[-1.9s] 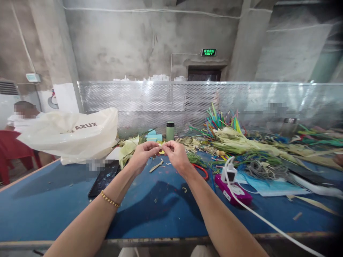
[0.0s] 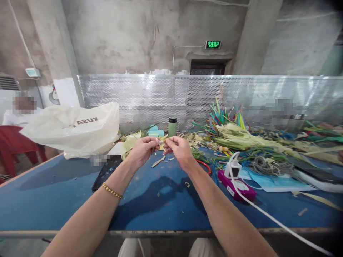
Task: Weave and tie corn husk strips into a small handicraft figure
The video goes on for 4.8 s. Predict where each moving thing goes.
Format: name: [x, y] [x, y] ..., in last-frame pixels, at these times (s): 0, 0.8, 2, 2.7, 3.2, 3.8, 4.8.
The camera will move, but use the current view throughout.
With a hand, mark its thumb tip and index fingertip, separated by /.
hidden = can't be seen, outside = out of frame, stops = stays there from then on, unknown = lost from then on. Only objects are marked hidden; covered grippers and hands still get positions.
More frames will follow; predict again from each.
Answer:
left hand: [162, 142]/[160, 142] [163, 143]/[161, 143] [160, 140]/[159, 141] [165, 145]/[163, 144] [166, 146]/[164, 142] [165, 152]/[165, 145] [164, 151]/[165, 145]
right hand: [165, 139]/[165, 143] [162, 145]/[163, 147] [163, 144]/[160, 142] [163, 141]/[165, 143] [163, 143]/[164, 144] [163, 146]/[166, 148] [164, 146]/[166, 150]

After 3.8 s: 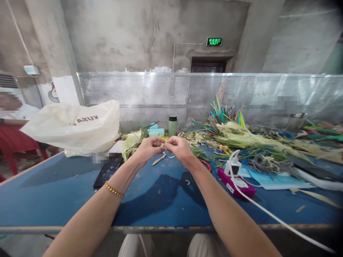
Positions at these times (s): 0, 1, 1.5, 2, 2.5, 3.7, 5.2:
left hand: [166, 150]/[166, 143] [165, 149]/[165, 143] [167, 145]/[164, 142] [167, 146]/[165, 144] [163, 146]/[161, 143] stops
right hand: [164, 144]/[167, 147] [164, 145]/[167, 148] [165, 143]/[167, 146] [164, 144]/[166, 146] [165, 142]/[166, 143] [166, 137]/[164, 139] [161, 140]/[164, 142]

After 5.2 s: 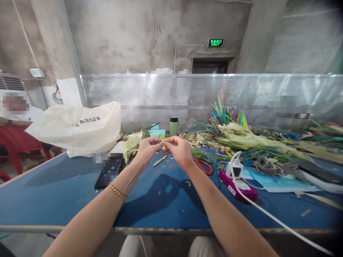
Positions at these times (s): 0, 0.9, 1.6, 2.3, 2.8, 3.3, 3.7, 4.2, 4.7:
small woven corn husk piece: [162, 143] [163, 141] [163, 142] [166, 144] [164, 143] [164, 143] [164, 143] [163, 146] [166, 150]
left hand: [164, 145]/[162, 142] [163, 145]/[162, 142] [165, 145]/[163, 142] [167, 147]/[166, 143] [165, 146]/[164, 142] [165, 146]/[164, 143] [166, 147]/[165, 144] [166, 151]/[167, 148] [170, 153]/[171, 152]
right hand: [161, 141]/[164, 143] [165, 141]/[166, 141] [165, 142]/[165, 142] [168, 146]/[167, 147] [165, 144]/[165, 146] [165, 144]/[165, 146] [165, 144]/[165, 145] [164, 146]/[163, 147] [164, 143]/[164, 145]

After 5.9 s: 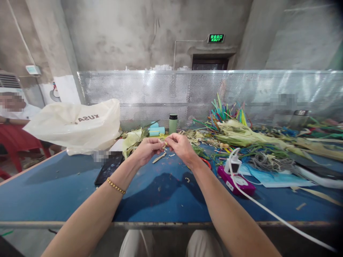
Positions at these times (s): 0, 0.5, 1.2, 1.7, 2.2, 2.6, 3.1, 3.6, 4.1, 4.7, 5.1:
small woven corn husk piece: [165, 143] [162, 140] [159, 139] [159, 141] [158, 141] [159, 141] [160, 141] [163, 143] [165, 142] [166, 143] [161, 142]
left hand: [168, 144]/[165, 147] [164, 140]/[162, 142] [161, 136]/[160, 139] [161, 139]/[159, 142] [160, 140]/[158, 140] [162, 138]/[160, 141] [162, 140]/[160, 142] [167, 142]/[162, 147] [168, 143]/[165, 146] [168, 144]/[165, 146] [165, 141]/[162, 144]
right hand: [164, 138]/[166, 142] [163, 141]/[165, 146] [158, 141]/[160, 146] [157, 145]/[161, 150] [157, 147]/[160, 150] [159, 140]/[162, 143] [162, 140]/[164, 144] [163, 139]/[164, 141] [164, 138]/[166, 141] [166, 134]/[167, 142] [161, 142]/[164, 148]

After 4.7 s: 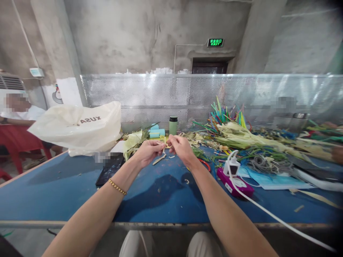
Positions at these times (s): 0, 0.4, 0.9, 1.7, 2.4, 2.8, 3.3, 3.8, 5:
small woven corn husk piece: [166, 145] [161, 143] [162, 143] [165, 146] [166, 149] [164, 147] [163, 144] [166, 143] [165, 154]
left hand: [168, 146]/[165, 148] [165, 143]/[162, 146] [164, 144]/[159, 147] [166, 148]/[164, 148] [170, 153]/[168, 153] [169, 151]/[166, 152] [166, 144]/[164, 147] [169, 146]/[165, 148] [169, 151]/[167, 154]
right hand: [166, 136]/[167, 144] [161, 144]/[164, 150] [164, 143]/[166, 148] [169, 138]/[168, 141] [163, 145]/[165, 146] [163, 141]/[164, 144] [164, 141]/[168, 144] [166, 139]/[170, 144] [165, 155]/[167, 159]

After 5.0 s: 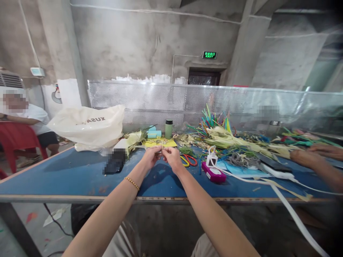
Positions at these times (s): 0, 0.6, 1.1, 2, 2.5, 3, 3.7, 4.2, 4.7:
left hand: [165, 146]/[163, 149] [162, 145]/[158, 152] [162, 145]/[158, 151] [165, 147]/[161, 151] [166, 148]/[164, 153] [166, 153]/[164, 154] [167, 153]/[165, 156] [166, 153]/[165, 154] [167, 156]/[165, 158]

